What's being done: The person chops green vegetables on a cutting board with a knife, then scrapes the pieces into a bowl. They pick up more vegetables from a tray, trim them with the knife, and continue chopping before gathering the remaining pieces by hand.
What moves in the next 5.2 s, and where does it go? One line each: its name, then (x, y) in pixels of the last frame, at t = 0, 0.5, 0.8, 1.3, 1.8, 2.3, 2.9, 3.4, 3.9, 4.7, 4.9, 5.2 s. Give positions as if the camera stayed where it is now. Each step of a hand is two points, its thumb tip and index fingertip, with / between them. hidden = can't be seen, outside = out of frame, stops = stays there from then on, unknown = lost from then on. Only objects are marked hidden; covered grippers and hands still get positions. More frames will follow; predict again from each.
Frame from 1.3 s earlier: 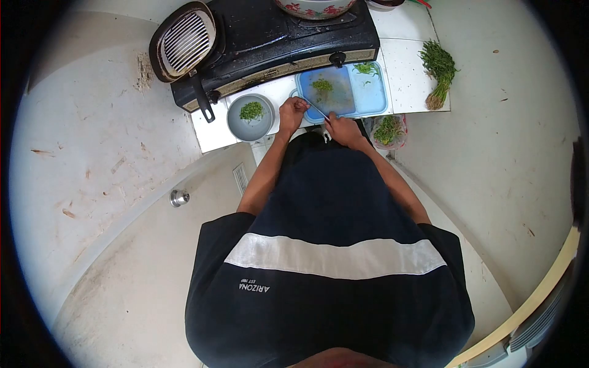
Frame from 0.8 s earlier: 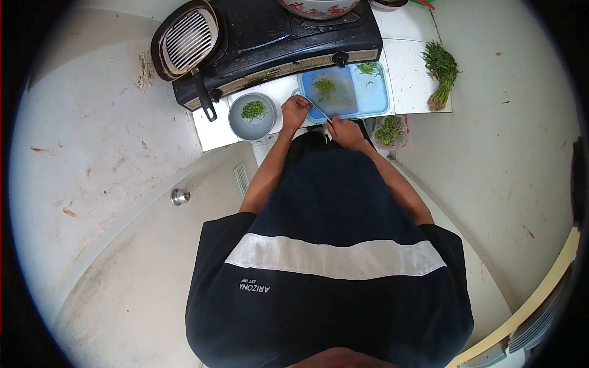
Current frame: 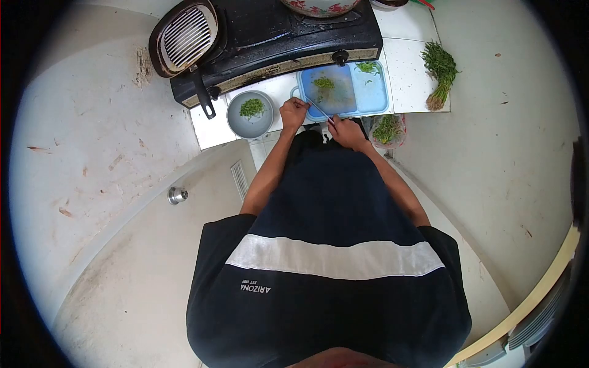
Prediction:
kitchen knife with dark red handle: (326, 115) (326, 114) (326, 114) (323, 115) (325, 116) (335, 98) (340, 107) (331, 113) stops
left hand: (309, 104)/(303, 106) (309, 104)/(303, 106) (309, 104)/(304, 105) (309, 104)/(303, 106) (308, 105)/(302, 106) (303, 107)/(300, 101) (317, 103)/(322, 81) (309, 109)/(313, 89) (312, 111)/(308, 92) (368, 89)/(368, 83) (371, 88)/(373, 81) (368, 85)/(371, 78)
right hand: (329, 125)/(336, 122) (330, 125)/(338, 122) (328, 124)/(336, 120) (324, 122)/(332, 120) (326, 125)/(334, 122) (337, 106)/(345, 105) (348, 119)/(355, 117) (344, 121)/(347, 115) (343, 115)/(343, 105) (385, 104)/(389, 100) (392, 112)/(396, 108) (394, 117)/(398, 114)

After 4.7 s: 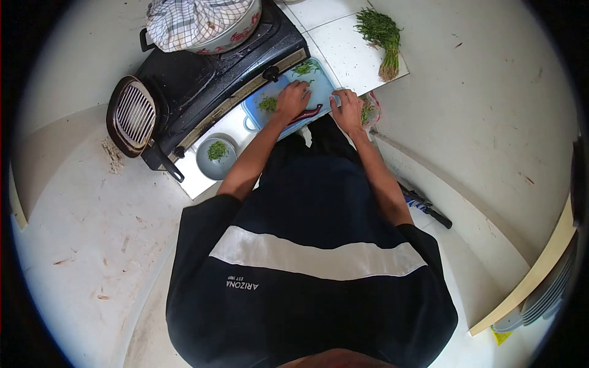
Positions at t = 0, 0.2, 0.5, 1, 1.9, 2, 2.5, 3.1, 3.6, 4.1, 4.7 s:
small pale green stem piece: hidden hidden hidden hidden (294, 89) (292, 88) (302, 82) (295, 95) (288, 103) (279, 108) (267, 110)
left hand: (309, 92)/(308, 86) (314, 88)/(313, 80) (310, 86)/(310, 78) (303, 93)/(300, 84) (297, 89)/(291, 82) (296, 89)/(291, 81) (297, 85)/(299, 82) (292, 97)/(293, 94) (282, 106)/(284, 101) (275, 109)/(276, 105) (265, 109)/(263, 101)
right hand: (331, 100)/(334, 94) (341, 105)/(343, 99) (346, 108)/(349, 104) (319, 86)/(319, 70) (320, 81)/(321, 78) (320, 80)/(320, 76) (307, 81)/(304, 81) (300, 95)/(299, 92) (289, 105)/(289, 102) (282, 110)/(283, 109) (292, 115)/(290, 113)

